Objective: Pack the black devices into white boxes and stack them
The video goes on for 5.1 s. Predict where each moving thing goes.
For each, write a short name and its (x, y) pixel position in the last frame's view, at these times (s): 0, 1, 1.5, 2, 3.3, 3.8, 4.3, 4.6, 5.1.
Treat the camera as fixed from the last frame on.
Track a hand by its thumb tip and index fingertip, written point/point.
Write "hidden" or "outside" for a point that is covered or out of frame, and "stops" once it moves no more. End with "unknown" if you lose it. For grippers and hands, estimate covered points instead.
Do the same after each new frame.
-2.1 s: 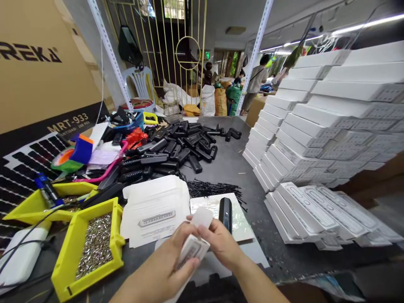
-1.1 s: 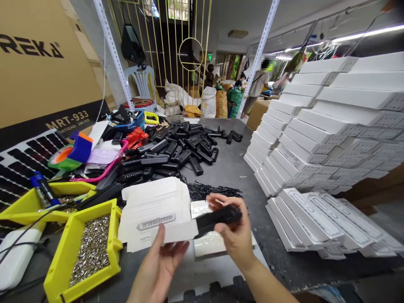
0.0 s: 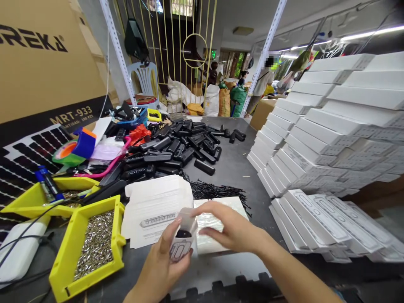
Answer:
white product box: (183, 239) (321, 212) hidden hidden hidden hidden hidden hidden hidden
white product box: (157, 209) (157, 209) (157, 209) (157, 209) (163, 209) (184, 263) (199, 265) (196, 266) (193, 264)
black oblong device: (205, 167) (205, 167) (205, 167) (210, 174) (231, 216) (235, 224) stops
right hand: (201, 234)/(190, 217) (315, 233)/(322, 204) (296, 186)/(296, 175) (217, 172)/(217, 168) (232, 203)/(237, 196) (188, 261)/(191, 255) (210, 256)/(192, 234) (202, 253)/(188, 232) (201, 256)/(191, 237)

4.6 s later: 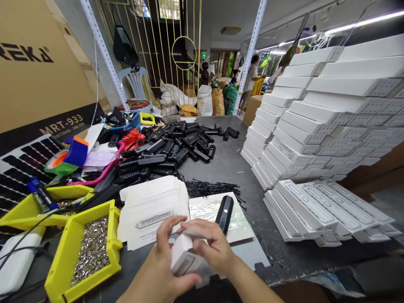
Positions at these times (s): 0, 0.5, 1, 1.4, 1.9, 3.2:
white product box: (183, 256) (181, 254) (161, 227) (180, 253) (181, 237) (185, 236)
black oblong device: (223, 215) (223, 215) (229, 224) (200, 234) (182, 234) hidden
left hand: (196, 270)/(180, 220) (198, 260)/(187, 210) (151, 218)/(152, 208) (189, 258)/(168, 228) (188, 245)/(179, 219) (186, 245)/(187, 229)
right hand: (191, 245)/(179, 227) (191, 249)/(182, 231) (224, 224)/(229, 207) (198, 240)/(199, 210) (224, 181)/(225, 181) (198, 240)/(193, 234)

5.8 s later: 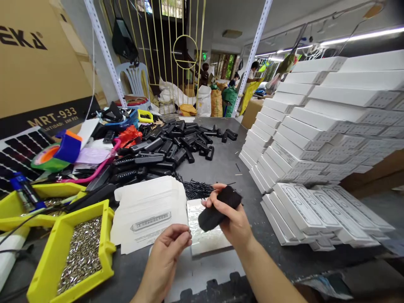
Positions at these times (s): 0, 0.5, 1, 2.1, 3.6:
white product box: (150, 214) (150, 214) (153, 209) (186, 256) (196, 229)
black oblong device: (219, 209) (216, 223) (219, 215) (222, 219) (214, 196)
left hand: (189, 230)/(188, 228) (193, 241)/(186, 239) (152, 233)/(153, 222) (197, 257)/(175, 209) (192, 238)/(191, 210)
right hand: (217, 197)/(216, 190) (221, 206)/(222, 212) (214, 205)/(221, 192) (193, 250)/(180, 233) (217, 194)/(226, 180)

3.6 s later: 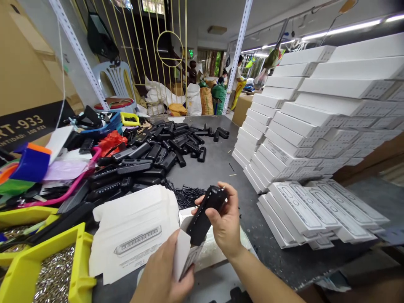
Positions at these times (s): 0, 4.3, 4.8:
left hand: (185, 261)/(182, 228) (207, 254)/(204, 261) unknown

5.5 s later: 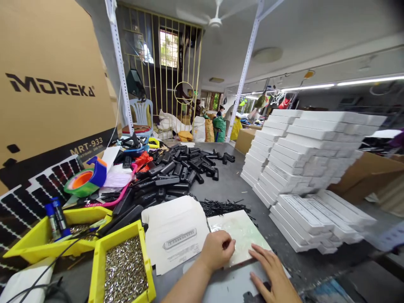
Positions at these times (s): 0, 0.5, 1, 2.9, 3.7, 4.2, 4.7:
black oblong device: hidden hidden hidden (117, 225) (171, 199) (163, 209) hidden
right hand: (256, 277)/(251, 253) (256, 276)/(251, 256) (256, 277)/(252, 258) (144, 222)/(122, 220) (180, 202)/(172, 193) (197, 188)/(195, 183) (125, 217)/(116, 217)

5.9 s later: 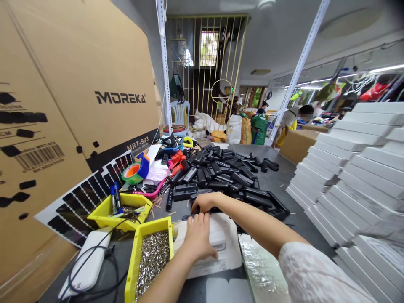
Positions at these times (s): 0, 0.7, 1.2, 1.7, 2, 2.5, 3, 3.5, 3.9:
black oblong device: (170, 199) (170, 199) (162, 197) (157, 177) (157, 168) (157, 168) (157, 168) (157, 179) (151, 157)
left hand: (219, 260)/(210, 215) (220, 260)/(210, 215) (220, 260)/(210, 216) (221, 254)/(208, 215) (221, 257)/(210, 218) (222, 256)/(209, 214) (220, 254)/(208, 214) (222, 252)/(209, 219) (219, 254)/(209, 217)
right hand: (199, 216)/(195, 213) (207, 198)/(209, 194) (167, 203)/(163, 203) (170, 171)/(171, 172) (168, 194)/(170, 184) (189, 196)/(191, 190) (188, 184)/(185, 182) (172, 193)/(175, 190) (159, 160)/(163, 159)

